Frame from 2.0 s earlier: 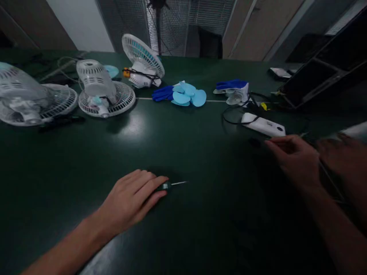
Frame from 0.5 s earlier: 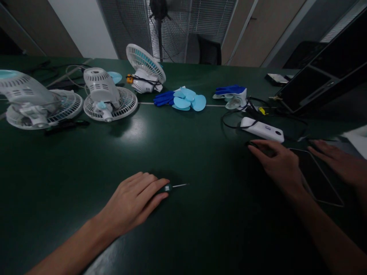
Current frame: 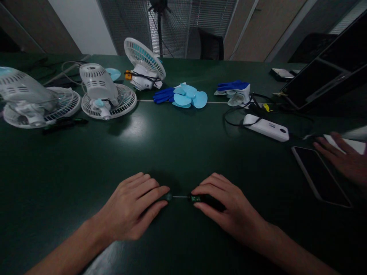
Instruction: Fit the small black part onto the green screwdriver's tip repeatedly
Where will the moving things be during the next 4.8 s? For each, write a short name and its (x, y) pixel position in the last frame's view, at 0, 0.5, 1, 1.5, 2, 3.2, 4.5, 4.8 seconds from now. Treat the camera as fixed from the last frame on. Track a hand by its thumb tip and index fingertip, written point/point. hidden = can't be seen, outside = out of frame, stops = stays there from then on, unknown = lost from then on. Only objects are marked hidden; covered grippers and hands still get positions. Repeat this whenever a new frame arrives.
small black plastic part: (194, 199) (194, 199) (195, 199) (194, 199) (238, 151) (259, 147) (259, 142) (259, 142)
right hand: (199, 204)/(192, 197) (197, 204)/(193, 198) (198, 203)/(194, 199) (197, 205)/(193, 198) (240, 157)/(238, 150) unknown

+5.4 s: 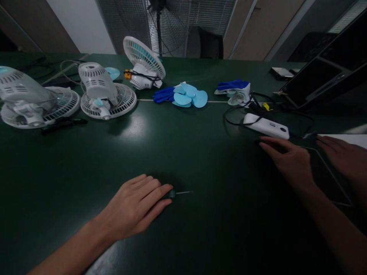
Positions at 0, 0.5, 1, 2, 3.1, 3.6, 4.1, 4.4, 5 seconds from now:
small black plastic part: (260, 142) (236, 153) (193, 194) (192, 195) (263, 142) stops
tiny green circuit board: hidden hidden (194, 194) hidden (214, 198) (212, 199) hidden hidden hidden
right hand: (262, 145)/(263, 138) (241, 160)/(240, 141) (200, 197)/(190, 183) (197, 198)/(188, 183) (267, 141)/(275, 130) (217, 199)/(217, 201) (280, 130)/(284, 130) (271, 138)/(275, 131) (265, 141)/(267, 136)

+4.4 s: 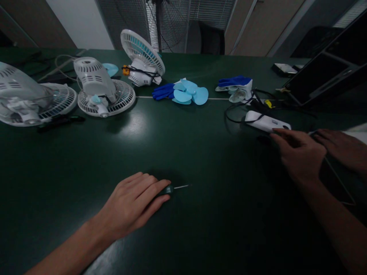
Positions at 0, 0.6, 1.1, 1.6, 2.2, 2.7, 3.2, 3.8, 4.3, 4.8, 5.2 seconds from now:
green-handled screwdriver: (170, 189) (169, 189) (169, 189) (169, 189) (168, 192) (168, 197) (170, 192) stops
small black plastic part: (264, 140) (263, 139) (263, 139) (262, 139) (203, 183) (192, 196) (192, 196) (209, 176) (267, 138) stops
tiny green circuit board: hidden hidden hidden hidden (208, 182) (195, 197) hidden hidden hidden hidden hidden
left hand: (162, 196)/(170, 182) (162, 196)/(169, 182) (162, 196)/(169, 183) (162, 197)/(169, 183) (161, 197)/(169, 187) (161, 201)/(169, 194) (163, 197)/(171, 184) stops
right hand: (273, 136)/(277, 129) (267, 140)/(269, 134) (265, 141)/(268, 135) (265, 141)/(267, 135) (211, 190)/(203, 173) (198, 202)/(187, 181) (197, 200)/(186, 180) (214, 180)/(210, 171) (265, 140)/(270, 135) unknown

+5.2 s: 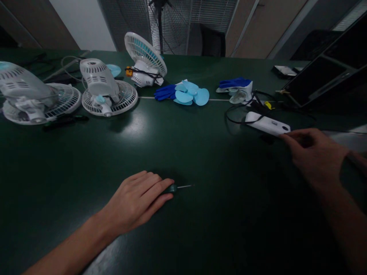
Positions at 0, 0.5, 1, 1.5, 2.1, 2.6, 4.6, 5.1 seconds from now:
small black plastic part: (267, 139) (265, 137) (266, 136) (265, 137) (216, 162) (194, 192) (260, 139) (260, 139)
right hand: (283, 137)/(288, 135) (270, 136)/(270, 131) (268, 138)/(271, 134) (267, 140)/(269, 134) (224, 170)/(218, 158) (198, 198)/(191, 190) (272, 149)/(276, 151) (264, 144)/(269, 147)

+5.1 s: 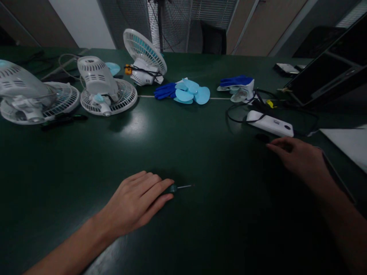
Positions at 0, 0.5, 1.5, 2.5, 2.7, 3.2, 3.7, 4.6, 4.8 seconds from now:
right hand: (266, 144)/(271, 147) (275, 146)/(278, 145) (265, 138)/(262, 132) (263, 140)/(263, 133) (262, 140)/(263, 132) (261, 140)/(266, 131) (265, 141)/(267, 136) (263, 142)/(266, 136) (258, 144)/(261, 135)

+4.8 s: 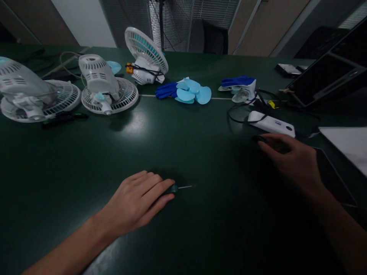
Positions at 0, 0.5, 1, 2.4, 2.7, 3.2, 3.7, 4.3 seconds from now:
green-handled screwdriver: (174, 189) (173, 197) (174, 197) (171, 183) stops
small black plastic part: (257, 138) (197, 198) (196, 199) (247, 138) (264, 140) (266, 139) (276, 145) (276, 145)
left hand: (167, 196)/(174, 183) (166, 200)/(175, 191) (169, 201)/(176, 192) (165, 192)/(171, 178) stops
right hand: (260, 144)/(262, 135) (203, 205)/(195, 197) (201, 203)/(197, 198) (250, 148)/(245, 136) (265, 142)/(264, 139) (268, 142)/(263, 137) (285, 136)/(278, 133) (290, 141)/(291, 136)

